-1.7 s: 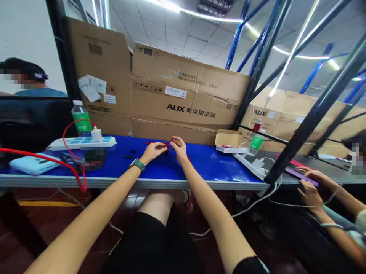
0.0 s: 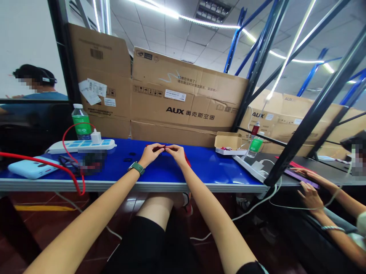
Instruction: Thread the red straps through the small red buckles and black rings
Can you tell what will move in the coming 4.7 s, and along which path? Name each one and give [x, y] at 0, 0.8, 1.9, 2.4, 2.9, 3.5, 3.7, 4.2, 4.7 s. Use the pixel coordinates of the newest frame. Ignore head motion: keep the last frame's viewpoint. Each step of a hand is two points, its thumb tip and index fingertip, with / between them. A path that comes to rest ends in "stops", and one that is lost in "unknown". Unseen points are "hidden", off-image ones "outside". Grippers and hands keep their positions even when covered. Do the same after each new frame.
red strap with black buckle: [165, 147] [166, 148] [165, 152] [166, 150] [161, 153] [173, 152] [172, 152] [171, 148] [171, 148]
red webbing strap: [188, 161] [188, 161] [188, 161] [188, 161] [188, 161] [188, 161] [188, 161] [183, 152] [166, 145]
black plastic buckle ring: [132, 154] [132, 154] [132, 154] [132, 154] [132, 154] [132, 154] [132, 154] [133, 154] [159, 150]
left hand: [165, 149]/[164, 148] [165, 149]/[165, 148] [164, 152]/[166, 151] [162, 149]/[164, 148] [155, 151]/[159, 151] [148, 154]/[150, 152] [148, 154]/[147, 152] [146, 157]/[146, 154] [163, 150]/[165, 145]
right hand: [166, 149]/[166, 148] [167, 149]/[168, 147] [168, 148]/[169, 149] [169, 147]/[169, 147] [161, 157]/[162, 154] [175, 153]/[174, 152] [171, 152]/[173, 155] [181, 155]/[180, 154] [173, 146]/[171, 141]

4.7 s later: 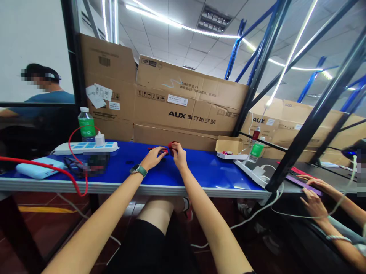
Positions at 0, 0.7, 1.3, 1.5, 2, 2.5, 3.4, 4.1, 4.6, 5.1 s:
red webbing strap: [168, 148] [157, 149] [148, 150] [159, 153] [153, 149] [159, 144] [163, 156] [166, 160] [164, 161] [175, 162]
black plastic buckle ring: [160, 154] hidden hidden hidden hidden [163, 164] stops
black plastic buckle ring: [130, 162] [130, 162] [130, 162] [130, 162] [150, 160] [168, 159] [173, 154] [180, 152] [176, 156] [172, 154]
left hand: [165, 153]/[167, 149] [149, 145]/[153, 145] [157, 148]/[156, 147] [158, 152]/[159, 150] [156, 149]/[157, 147] [159, 149]/[159, 149] [160, 156]/[161, 158] [158, 157]/[166, 156] [154, 156]/[151, 157] [163, 156]/[165, 153]
right hand: [175, 149]/[172, 145] [164, 159]/[158, 154] [149, 169]/[144, 165] unknown

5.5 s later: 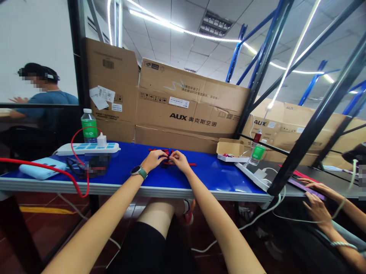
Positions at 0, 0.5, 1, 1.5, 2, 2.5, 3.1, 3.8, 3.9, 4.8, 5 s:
red webbing strap: [176, 164] [181, 164] [182, 162] [181, 162] [175, 159] [170, 159] [171, 160] [168, 158] stops
black plastic buckle ring: [168, 157] [160, 153] [162, 154] [164, 157] [165, 157] [165, 157] [165, 157] hidden hidden hidden hidden
left hand: [166, 158]/[167, 157] [161, 153]/[162, 152] [165, 157]/[164, 154] [163, 159]/[165, 156] [165, 159]/[165, 156] [166, 159]/[166, 156] [166, 161]/[165, 157] [166, 160]/[165, 157] [166, 160]/[165, 158] [169, 161]/[167, 158] [167, 158]/[164, 155]

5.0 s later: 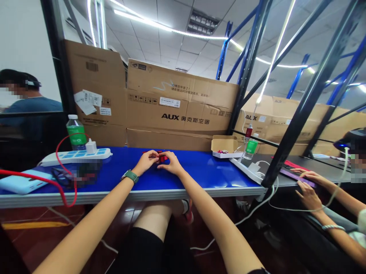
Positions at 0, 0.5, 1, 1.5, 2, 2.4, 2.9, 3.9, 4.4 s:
red webbing strap: [162, 159] [160, 156] [156, 164] [156, 163] [152, 165] [144, 167] [141, 167] [144, 165] [144, 165]
black plastic buckle ring: [157, 168] [157, 168] [157, 168] [165, 161] [171, 156] [169, 156] [169, 152] [162, 157] [160, 158]
left hand: [160, 159]/[158, 157] [156, 156]/[155, 155] [151, 164]/[154, 163] [151, 163]/[156, 154] [161, 164]/[163, 162] [160, 165]/[160, 164] [159, 163]/[160, 162] [159, 159]/[159, 162] [158, 159]/[158, 161]
right hand: [159, 163]/[160, 156] [163, 160]/[162, 155] [160, 165]/[158, 161] [160, 166]/[158, 166] [174, 157]/[171, 154] [169, 159]/[168, 154] [171, 151]/[172, 150] [164, 161]/[164, 160] [161, 161]/[162, 162]

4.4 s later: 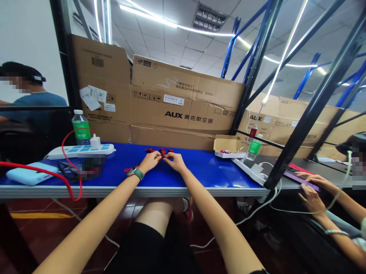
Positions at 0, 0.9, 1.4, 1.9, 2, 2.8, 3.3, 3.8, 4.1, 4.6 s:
red webbing strap: [146, 162] [152, 162] [165, 158] [164, 161] [164, 160] [164, 153] [163, 157] stops
right hand: [164, 159]/[164, 159] [166, 156]/[166, 157] [174, 159]/[175, 156] [173, 159]/[174, 158] [173, 159]/[174, 158] [168, 156]/[166, 157] [165, 157]/[166, 160] stops

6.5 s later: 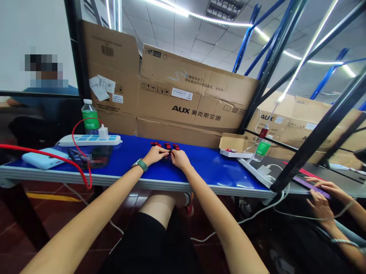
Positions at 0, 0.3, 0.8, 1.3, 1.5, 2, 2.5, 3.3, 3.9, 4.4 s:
left hand: [168, 154]/[170, 152] [169, 153]/[171, 151] [168, 151]/[169, 150] [169, 152]/[170, 149] [168, 151]/[169, 149] [167, 150]/[168, 150] [166, 145]/[167, 143] [172, 155]/[171, 151] [169, 150]/[167, 147] [170, 150]/[170, 147]
right hand: [172, 154]/[172, 156] [172, 154]/[172, 156] [172, 152]/[170, 153] [172, 151]/[170, 152] [172, 151]/[169, 151] [171, 150]/[168, 153] [170, 152]/[170, 149] [171, 152]/[174, 143] [171, 149]/[169, 147] [172, 149]/[171, 148]

